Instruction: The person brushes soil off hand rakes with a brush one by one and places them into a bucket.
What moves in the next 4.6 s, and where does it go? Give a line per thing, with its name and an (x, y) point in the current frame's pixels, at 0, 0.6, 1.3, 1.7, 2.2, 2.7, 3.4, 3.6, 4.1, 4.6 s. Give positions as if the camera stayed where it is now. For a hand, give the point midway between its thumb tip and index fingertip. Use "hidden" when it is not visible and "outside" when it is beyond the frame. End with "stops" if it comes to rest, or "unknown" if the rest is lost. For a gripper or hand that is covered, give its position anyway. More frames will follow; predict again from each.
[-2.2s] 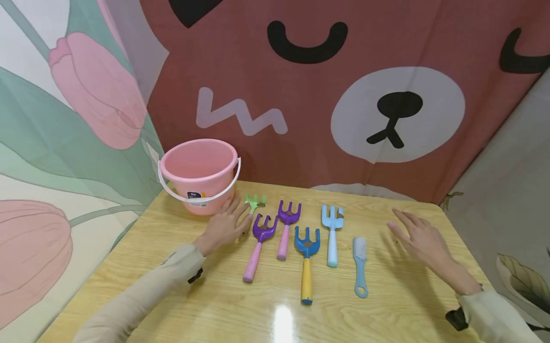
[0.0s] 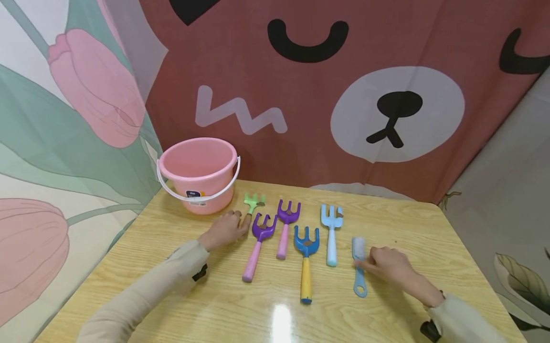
light blue brush: (359, 266) (361, 266) (365, 267) (368, 267) (371, 262) (372, 256) (371, 254) (372, 253) (371, 246) (369, 240)
right hand: (369, 268) (366, 270) (370, 273) (372, 273) (373, 263) (370, 259) (370, 258) (371, 254) (368, 246) (363, 239)

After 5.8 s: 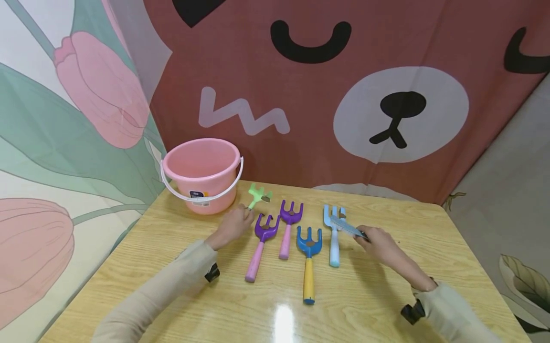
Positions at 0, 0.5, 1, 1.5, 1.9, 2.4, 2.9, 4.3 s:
small green hand rake with wooden handle: (252, 205) (257, 211) (264, 213) (273, 215) (274, 216) stops
light blue brush: (357, 232) (350, 232) (337, 230) (315, 223) (307, 222) (314, 227) (308, 224) (310, 223)
left hand: (251, 218) (257, 222) (266, 221) (275, 224) stops
right hand: (357, 238) (346, 235) (333, 232) (313, 226) (304, 224) (311, 233) (305, 226) (308, 225)

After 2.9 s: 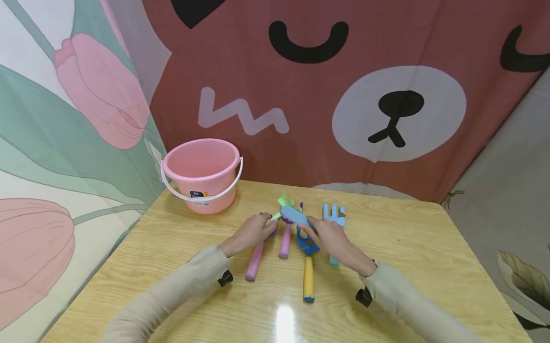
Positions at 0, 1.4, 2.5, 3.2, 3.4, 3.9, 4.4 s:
small green hand rake with wooden handle: (275, 217) (276, 216) (269, 207) (269, 206) (268, 203) (259, 188) (251, 178)
light blue brush: (308, 223) (309, 221) (321, 226) (326, 230) stops
left hand: (276, 226) (277, 224) (272, 216) (271, 215) (269, 212) (259, 200) (252, 189)
right hand: (305, 225) (307, 223) (318, 228) (325, 238) stops

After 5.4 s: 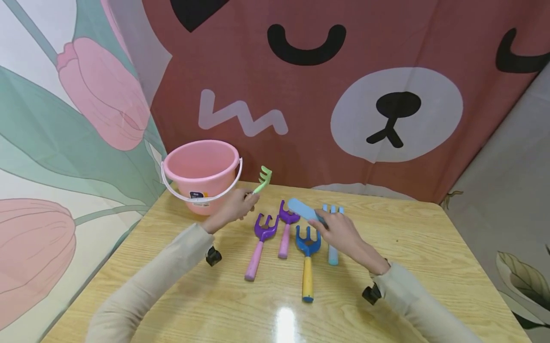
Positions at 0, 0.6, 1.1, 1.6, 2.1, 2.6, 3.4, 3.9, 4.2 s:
small green hand rake with wooden handle: (257, 190) (265, 199) (274, 202) (278, 204) (275, 200) (267, 195) (257, 176) (240, 158) (228, 153)
light blue brush: (315, 217) (314, 210) (306, 206) (306, 204) (322, 206) (320, 211) stops
left hand: (260, 199) (268, 207) (275, 209) (278, 213) (275, 209) (268, 203) (259, 184) (243, 168) (234, 162)
right hand: (313, 217) (311, 212) (305, 206) (306, 203) (320, 206) (318, 212) (319, 218) stops

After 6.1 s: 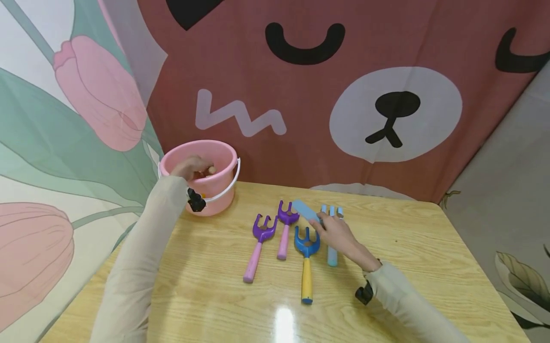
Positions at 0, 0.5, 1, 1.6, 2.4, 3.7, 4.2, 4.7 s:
left hand: (214, 171) (212, 174) (208, 174) (211, 172) (210, 158) (236, 181) (248, 206) (253, 231)

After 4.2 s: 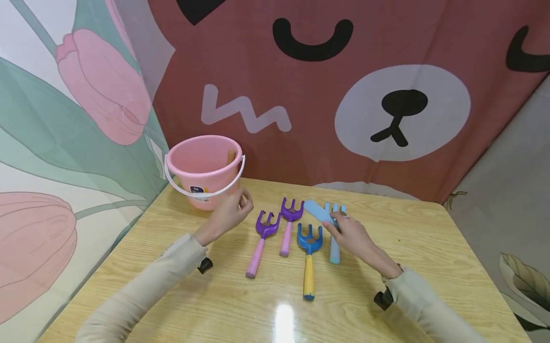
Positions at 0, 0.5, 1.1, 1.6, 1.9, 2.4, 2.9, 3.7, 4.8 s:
light blue brush: (330, 220) (330, 222) (330, 223) (329, 223) (329, 224) (329, 224) (329, 225) (324, 228) (307, 223)
purple hand rake with pink handle: (261, 242) (261, 242) (261, 242) (261, 242) (262, 242) (260, 240) (255, 236) (250, 231) (271, 228)
left hand: (252, 203) (257, 228) (260, 244) (263, 249) (263, 250) (262, 248) (260, 242) (255, 233) (277, 233)
right hand: (329, 220) (328, 222) (327, 224) (327, 224) (326, 225) (326, 227) (326, 227) (321, 230) (303, 223)

